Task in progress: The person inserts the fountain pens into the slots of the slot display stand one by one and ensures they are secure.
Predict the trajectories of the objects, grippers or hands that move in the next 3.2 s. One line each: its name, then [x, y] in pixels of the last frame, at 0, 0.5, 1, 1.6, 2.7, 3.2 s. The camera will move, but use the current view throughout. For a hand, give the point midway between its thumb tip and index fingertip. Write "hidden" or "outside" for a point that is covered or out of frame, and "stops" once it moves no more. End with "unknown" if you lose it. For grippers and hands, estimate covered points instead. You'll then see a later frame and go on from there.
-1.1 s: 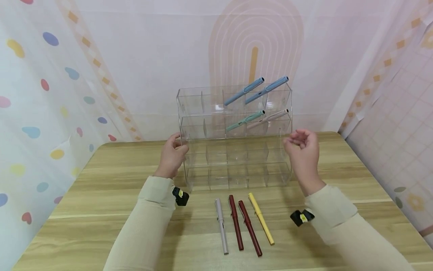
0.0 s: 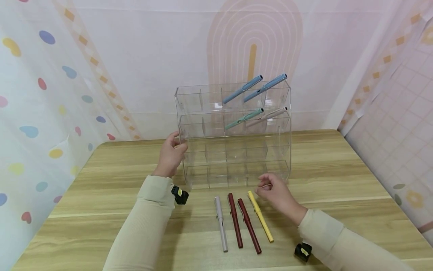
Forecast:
yellow fountain pen: [260, 216] [260, 216] [260, 216] [260, 216] [264, 204] [265, 185]
right hand: [247, 184] [242, 190] [237, 193] [237, 195] [246, 179] [255, 160]

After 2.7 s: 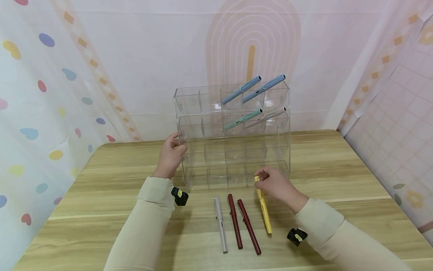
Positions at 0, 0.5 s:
yellow fountain pen: [263, 205] [264, 186]
right hand: [245, 179] [254, 161]

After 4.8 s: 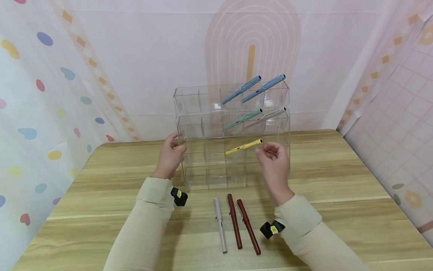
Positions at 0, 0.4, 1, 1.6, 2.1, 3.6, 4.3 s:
dark red fountain pen: [249, 227] [249, 227] [249, 227] [249, 227] [249, 227] [251, 219] [261, 189]
right hand: [250, 148] [241, 170] [230, 190] [226, 201] [227, 204] [233, 191] [254, 163]

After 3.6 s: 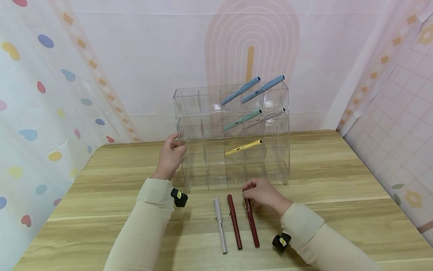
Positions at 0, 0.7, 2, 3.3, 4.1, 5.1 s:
dark red fountain pen: [251, 219] [260, 190] [285, 139] [269, 143] [266, 145] [265, 146]
right hand: [233, 191] [253, 164] [295, 129] [273, 137] [269, 140] [272, 147]

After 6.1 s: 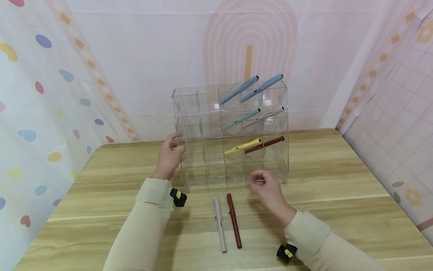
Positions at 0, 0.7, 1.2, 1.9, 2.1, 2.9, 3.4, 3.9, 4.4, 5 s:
dark red fountain pen: [234, 221] [234, 221] [234, 220] [235, 221] [236, 221] [239, 215] [245, 199] [251, 181] [256, 166] [251, 164]
right hand: [239, 180] [221, 194] [216, 197] [217, 204] [217, 203] [223, 188] [237, 174] [252, 161] [261, 154] [254, 157]

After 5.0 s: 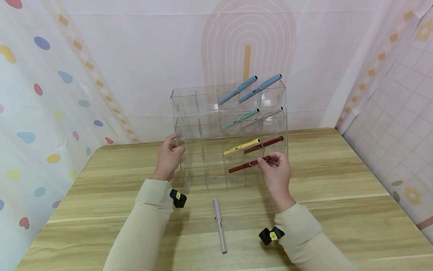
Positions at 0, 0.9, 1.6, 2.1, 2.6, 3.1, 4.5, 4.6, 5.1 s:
dark red fountain pen: [250, 164] [245, 169] stops
right hand: [253, 157] [245, 163] [244, 166] [245, 167] [248, 174] [235, 190] [204, 203] [203, 203] [202, 207]

